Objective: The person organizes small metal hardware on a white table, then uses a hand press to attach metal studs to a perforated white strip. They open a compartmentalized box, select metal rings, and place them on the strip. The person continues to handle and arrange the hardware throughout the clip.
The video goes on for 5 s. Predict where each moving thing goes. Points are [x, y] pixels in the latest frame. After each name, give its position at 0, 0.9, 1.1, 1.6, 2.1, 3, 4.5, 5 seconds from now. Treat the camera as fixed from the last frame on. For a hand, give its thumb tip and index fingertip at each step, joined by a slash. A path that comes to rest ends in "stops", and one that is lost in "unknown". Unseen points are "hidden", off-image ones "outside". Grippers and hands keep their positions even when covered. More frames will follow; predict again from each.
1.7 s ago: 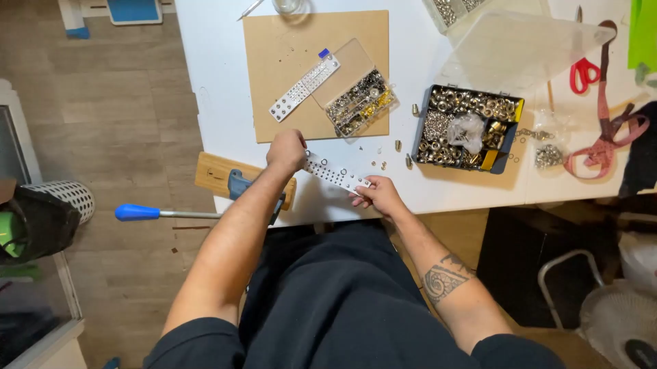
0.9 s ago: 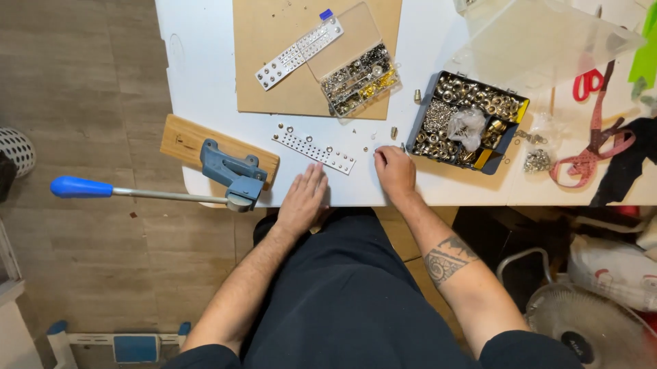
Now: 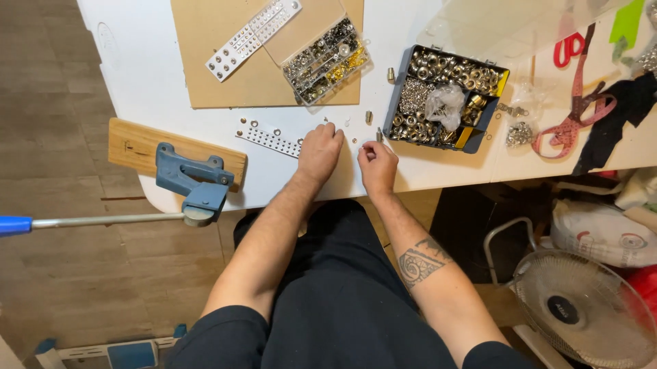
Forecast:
small clear compartment box with blue latch: [325, 62] [325, 62] [325, 62] [325, 62] [325, 62] [325, 62] [330, 82] [331, 63]
left hand: [338, 136]/[338, 136] [315, 109]/[314, 104] [306, 83]/[304, 75] [302, 109]/[304, 101] [319, 123]/[320, 126] [396, 87]/[396, 88] [293, 73]/[300, 62] [296, 56]/[307, 35]
right hand: [362, 149]/[364, 146] [334, 100]/[333, 93] [319, 77]/[320, 70] [352, 134]/[352, 130] [351, 133]/[349, 127] [472, 152]/[474, 153] [365, 87]/[370, 74] [374, 69]/[373, 56]

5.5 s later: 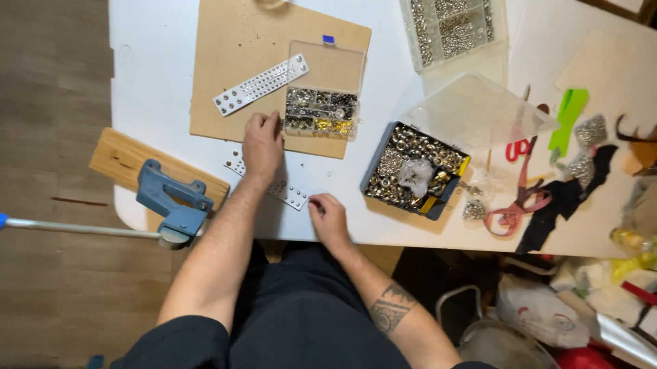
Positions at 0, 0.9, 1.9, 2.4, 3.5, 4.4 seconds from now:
left hand: [280, 138]/[277, 115] [309, 219]/[318, 210] [297, 167]/[300, 162] [310, 125]/[313, 126] [215, 75]/[216, 74] [269, 75]/[268, 70]
right hand: [310, 204]/[309, 198] [415, 203]/[416, 197] [325, 176]/[325, 174] [331, 182]/[333, 176] [329, 184]/[331, 181] [316, 128]/[309, 123]

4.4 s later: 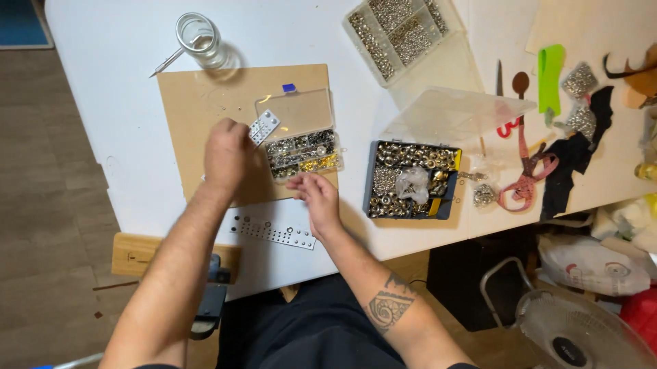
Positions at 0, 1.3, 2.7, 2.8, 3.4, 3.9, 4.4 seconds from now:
white studded strip: [257, 131] [257, 131] [257, 131] [257, 131] [218, 166] [326, 250] [266, 229]
left hand: [248, 144]/[245, 140] [220, 121]/[219, 113] [222, 134]/[218, 118] [209, 140]/[202, 125] [220, 184]/[219, 181] [332, 305]/[326, 288] [290, 290]/[284, 280]
right hand: [307, 178]/[298, 175] [250, 105]/[247, 96] [361, 43]/[352, 38] [396, 11]/[383, 5] [326, 235]/[320, 233] [328, 251]/[321, 248] [280, 223]/[277, 205]

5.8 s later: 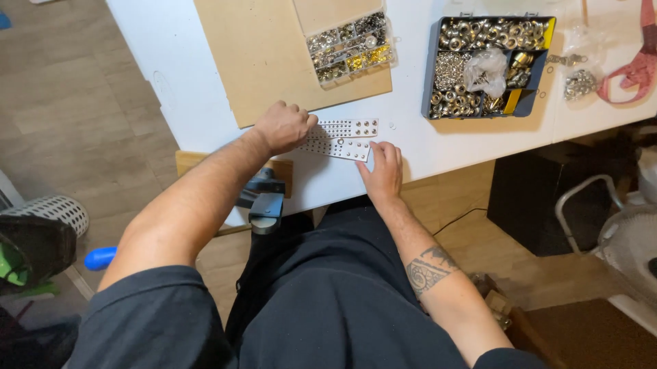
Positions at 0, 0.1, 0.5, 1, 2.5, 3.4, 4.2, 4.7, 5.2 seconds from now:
white perforated strip with metal rings: [328, 148] [329, 148] [334, 146] [329, 146] [329, 146] [321, 156] [358, 168] [351, 171] [227, 79]
white studded strip: [331, 129] [331, 128] [330, 127] [330, 127] [330, 127] [323, 134] [383, 168] [364, 152] [243, 58]
left hand: [299, 132]/[304, 124] [297, 129]/[302, 124] [275, 140]/[276, 142] [273, 155]/[277, 152] [308, 278]/[308, 271] [352, 203]/[347, 195] [370, 173]/[359, 158] [326, 166]/[304, 150] [318, 234]/[315, 220]
right hand: [360, 163]/[371, 145] [354, 163]/[366, 142] [371, 158]/[380, 140] [374, 159]/[375, 146] [379, 155]/[386, 134] [354, 165]/[357, 144] [379, 207]/[379, 184] [358, 193]/[360, 183] [227, 107]/[231, 100]

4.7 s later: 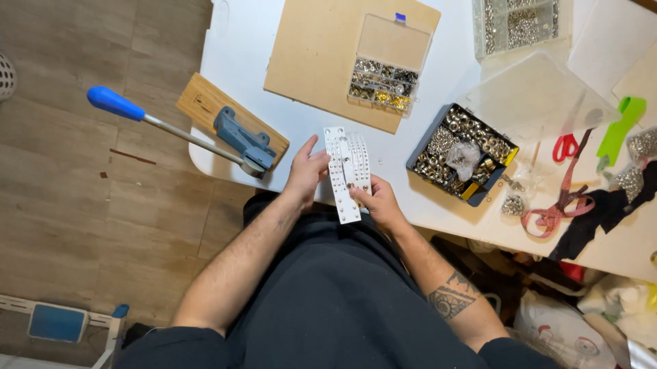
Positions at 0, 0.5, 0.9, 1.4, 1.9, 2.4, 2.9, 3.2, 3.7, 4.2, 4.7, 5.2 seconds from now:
white perforated strip with metal rings: [342, 174] [293, 44] [285, 29] stops
white studded strip: [359, 166] [315, 39] [311, 28] stops
blue hand press on wooden base: [242, 135] [242, 135] [242, 135] [248, 147] [255, 148] [273, 150] stops
left hand: [328, 157]/[314, 137] [285, 212]/[287, 201] [218, 191]/[215, 179] [229, 143]/[243, 134] [243, 146]/[255, 146] [262, 153]/[274, 143] [250, 194]/[249, 181] [294, 209]/[290, 199] [365, 205]/[368, 193] [456, 176]/[421, 133] [436, 182]/[415, 140] [449, 185]/[428, 132]
right hand: [347, 188]/[351, 182] [293, 59]/[297, 56] [301, 162]/[305, 158] [294, 174]/[297, 166] [311, 193]/[315, 189] [324, 201]/[328, 196] [422, 200]/[418, 200] [512, 179]/[510, 181] [535, 167]/[535, 172] [464, 192]/[492, 195] [459, 191]/[467, 200] [450, 189]/[486, 195]

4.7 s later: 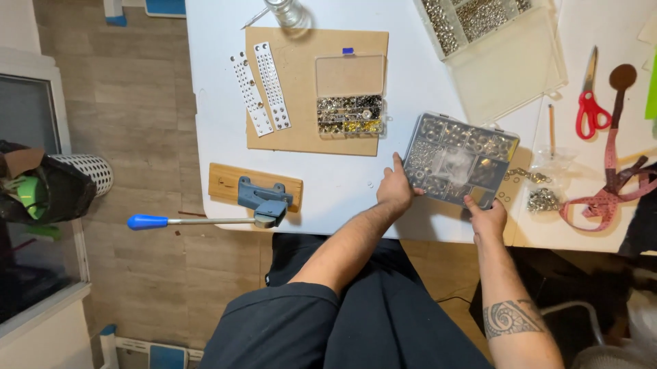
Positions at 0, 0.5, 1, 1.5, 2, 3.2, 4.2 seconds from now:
dark grommet organizer box with translucent lid: [458, 162] [462, 160] [461, 157] [454, 162] [443, 171] [440, 180] [438, 182]
large clear compartment box of silver studs: [477, 19] [477, 19] [477, 19] [477, 19] [477, 19] [477, 19] [478, 6]
left hand: [424, 194]/[395, 155] [437, 195]/[401, 146] [426, 195]/[395, 164] [408, 180]/[398, 166] [407, 189]/[380, 168] [398, 209]/[377, 186] [337, 237]/[335, 226]
right hand: [467, 194]/[481, 201] [451, 195]/[498, 193] [482, 186]/[498, 203] [473, 197]/[471, 202] [459, 212]/[457, 214] [430, 209]/[431, 206] [507, 95]/[503, 108]

